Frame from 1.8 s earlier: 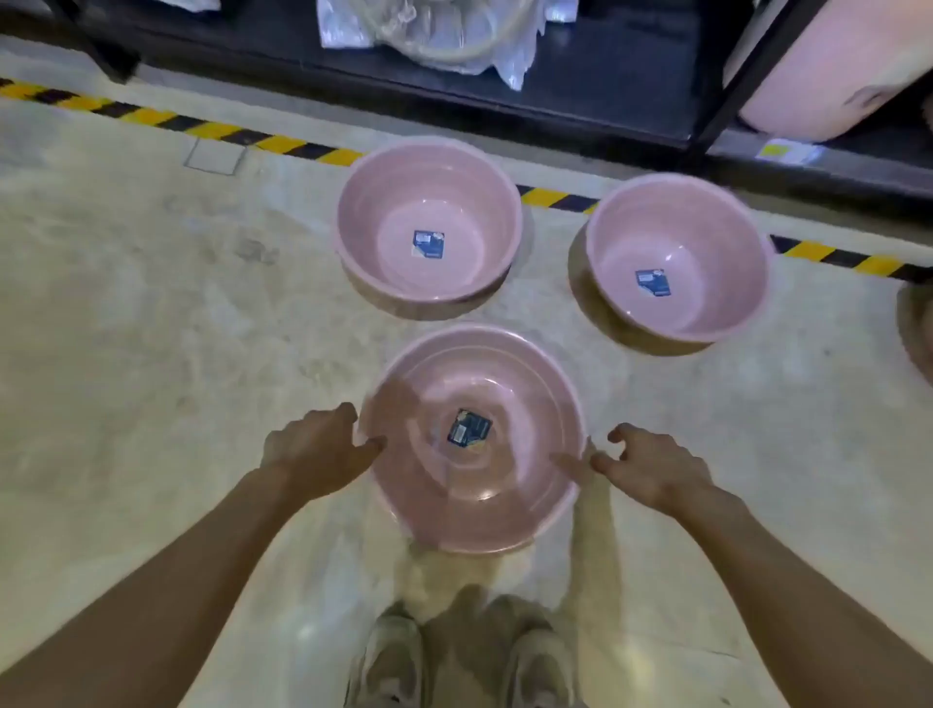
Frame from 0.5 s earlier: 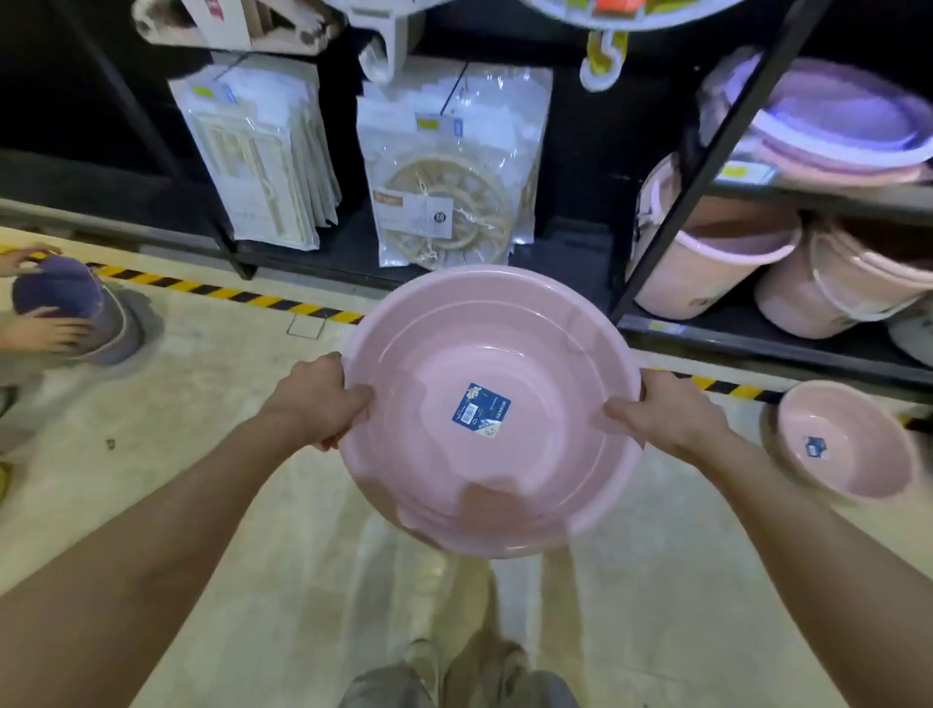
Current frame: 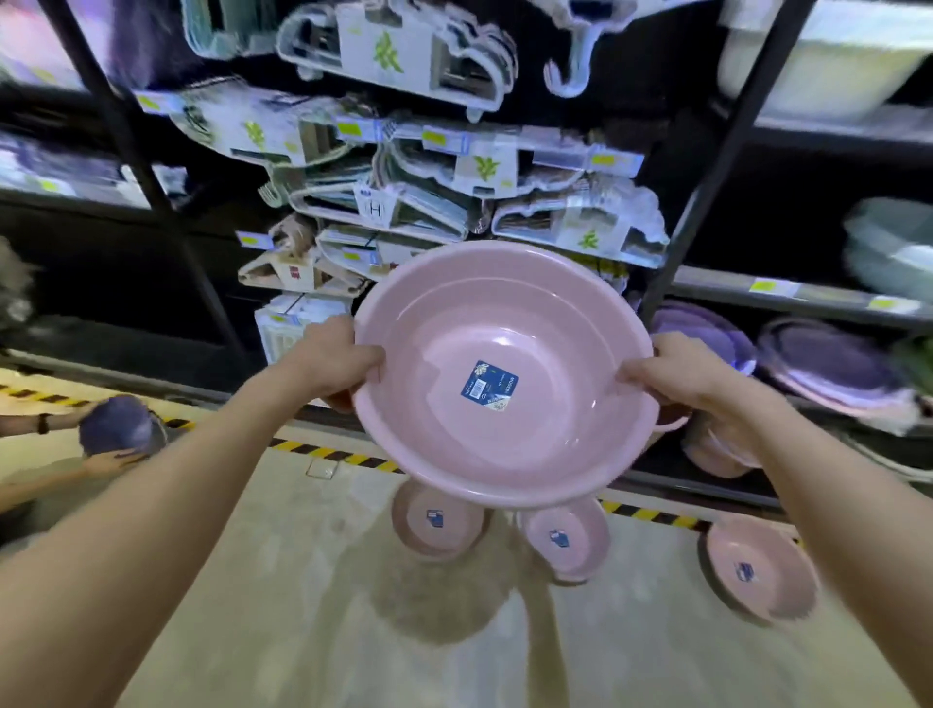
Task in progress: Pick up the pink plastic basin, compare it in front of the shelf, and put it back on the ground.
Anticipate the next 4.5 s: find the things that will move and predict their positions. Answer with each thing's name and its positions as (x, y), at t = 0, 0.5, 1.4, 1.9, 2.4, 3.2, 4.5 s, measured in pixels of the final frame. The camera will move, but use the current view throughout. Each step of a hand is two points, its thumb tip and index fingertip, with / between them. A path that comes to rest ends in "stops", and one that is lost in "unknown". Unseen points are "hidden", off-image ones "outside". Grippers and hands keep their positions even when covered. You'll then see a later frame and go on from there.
pink plastic basin: (503, 375) (498, 379) (435, 326) (435, 424) (437, 506) (440, 505) (631, 385)
left hand: (377, 363)/(371, 362) (384, 367)/(377, 369) (366, 298)/(362, 302) (382, 402)/(380, 406) (399, 487)/(392, 488) (404, 485)/(396, 487) (570, 332)/(561, 334)
right hand: (618, 373)/(634, 380) (599, 375)/(607, 381) (496, 333)/(504, 337) (480, 427)/(487, 437) (477, 514)/(478, 521) (479, 511)/(485, 509) (721, 439)/(724, 424)

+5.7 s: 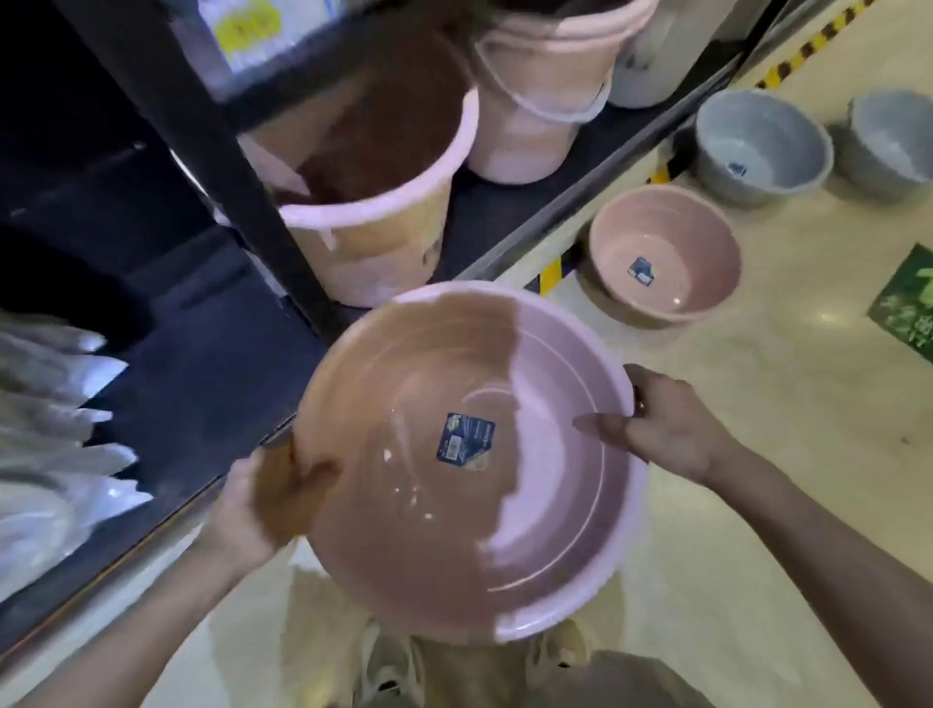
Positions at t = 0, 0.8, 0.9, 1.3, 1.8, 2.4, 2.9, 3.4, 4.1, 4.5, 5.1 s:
pink plastic basin: (469, 460) (450, 490) (452, 489) (476, 461) hidden hidden hidden hidden (784, 150) (725, 206) (753, 182)
left hand: (327, 465)/(306, 484) (358, 476)/(343, 472) (363, 472)/(348, 471) (374, 434)/(366, 436) (540, 97)/(508, 73) unknown
right hand: (588, 418)/(605, 406) (528, 453)/(543, 443) (530, 451)/(547, 441) (554, 428)/(570, 419) outside unknown

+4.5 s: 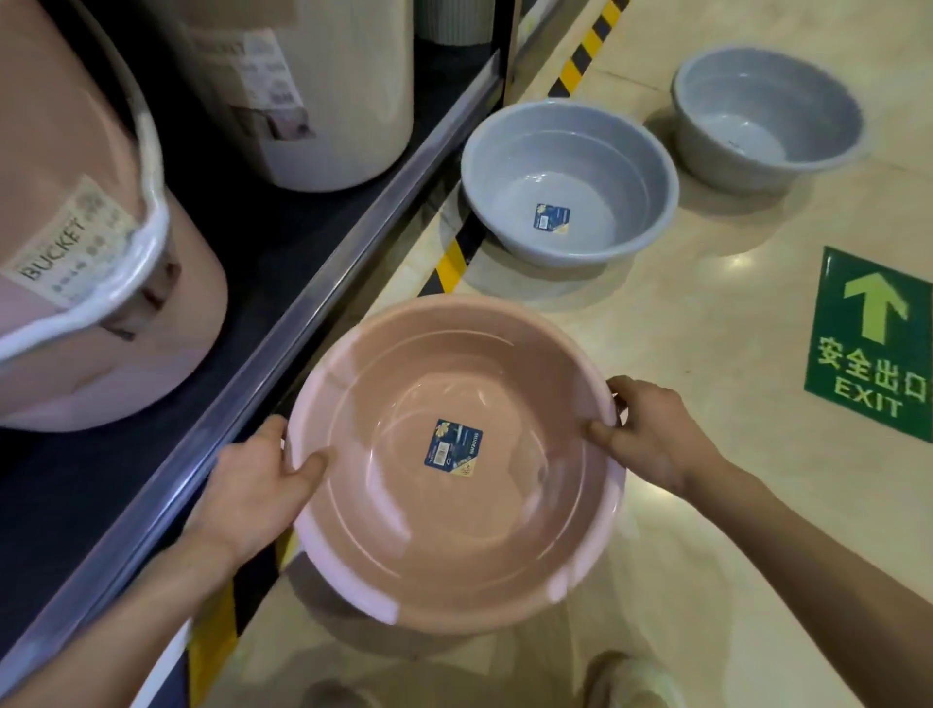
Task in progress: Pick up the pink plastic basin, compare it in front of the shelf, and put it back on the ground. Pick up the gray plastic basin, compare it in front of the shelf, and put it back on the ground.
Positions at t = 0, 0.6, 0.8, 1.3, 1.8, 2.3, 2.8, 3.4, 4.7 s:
pink plastic basin: (455, 461) (480, 417) (480, 417) (480, 417) hidden hidden hidden hidden hidden
left hand: (332, 450)/(302, 457) (334, 383)/(310, 363) (388, 215)/(361, 204) unknown
right hand: (584, 423)/(599, 412) (607, 360)/(618, 348) (743, 227)/(738, 227) unknown

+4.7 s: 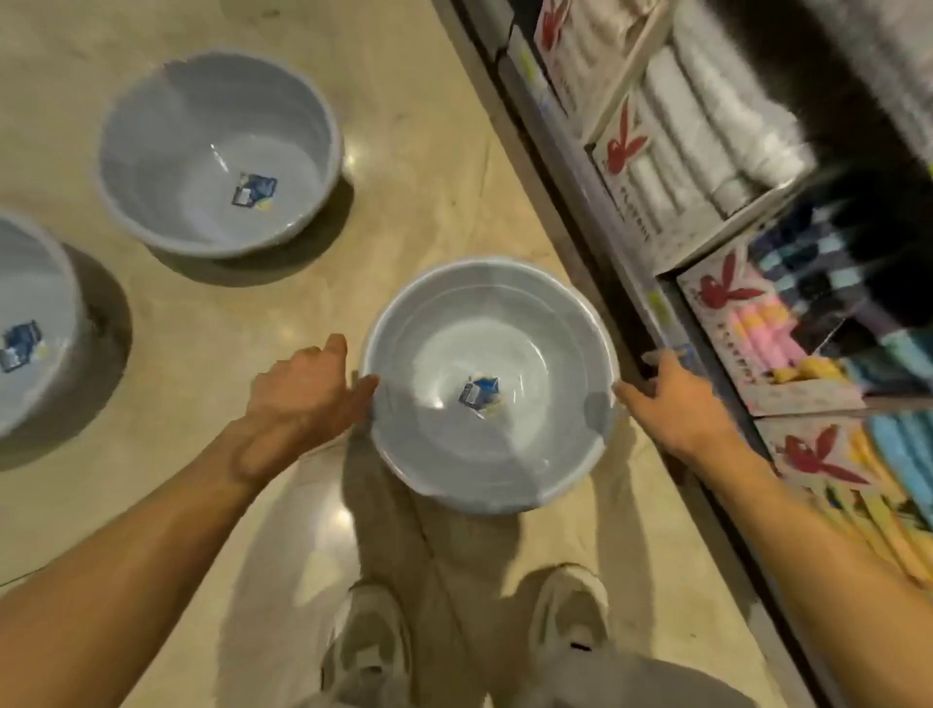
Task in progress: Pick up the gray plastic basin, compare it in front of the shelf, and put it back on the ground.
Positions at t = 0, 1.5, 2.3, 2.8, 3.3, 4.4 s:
gray plastic basin: (490, 384) hidden hidden hidden hidden (141, 97)

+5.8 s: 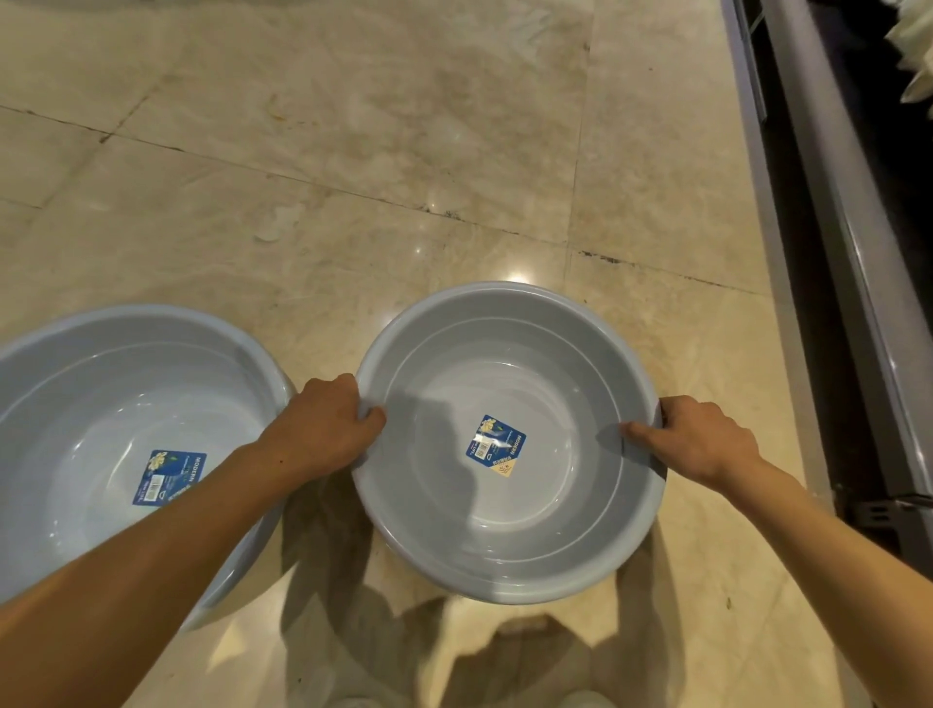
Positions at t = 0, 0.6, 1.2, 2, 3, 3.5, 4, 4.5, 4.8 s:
gray plastic basin: (507, 441) (535, 364) hidden hidden hidden hidden outside (103, 467) (131, 462)
left hand: (386, 403)/(366, 403) (362, 316)/(333, 318) unknown
right hand: (620, 422)/(651, 434) (672, 343)/(707, 356) unknown

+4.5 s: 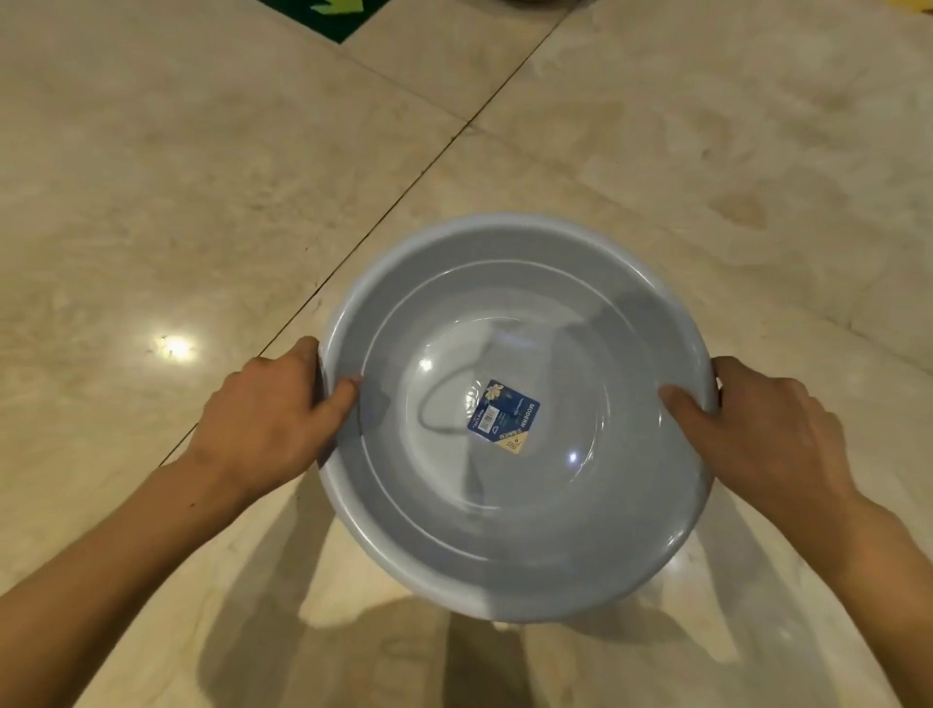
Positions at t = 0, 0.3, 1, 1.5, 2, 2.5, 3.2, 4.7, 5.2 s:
gray plastic basin: (516, 418) (521, 425) hidden hidden hidden hidden hidden outside outside
left hand: (356, 373)/(310, 394) (374, 381)/(337, 398) unknown
right hand: (674, 380)/(709, 400) (665, 396)/(695, 416) unknown

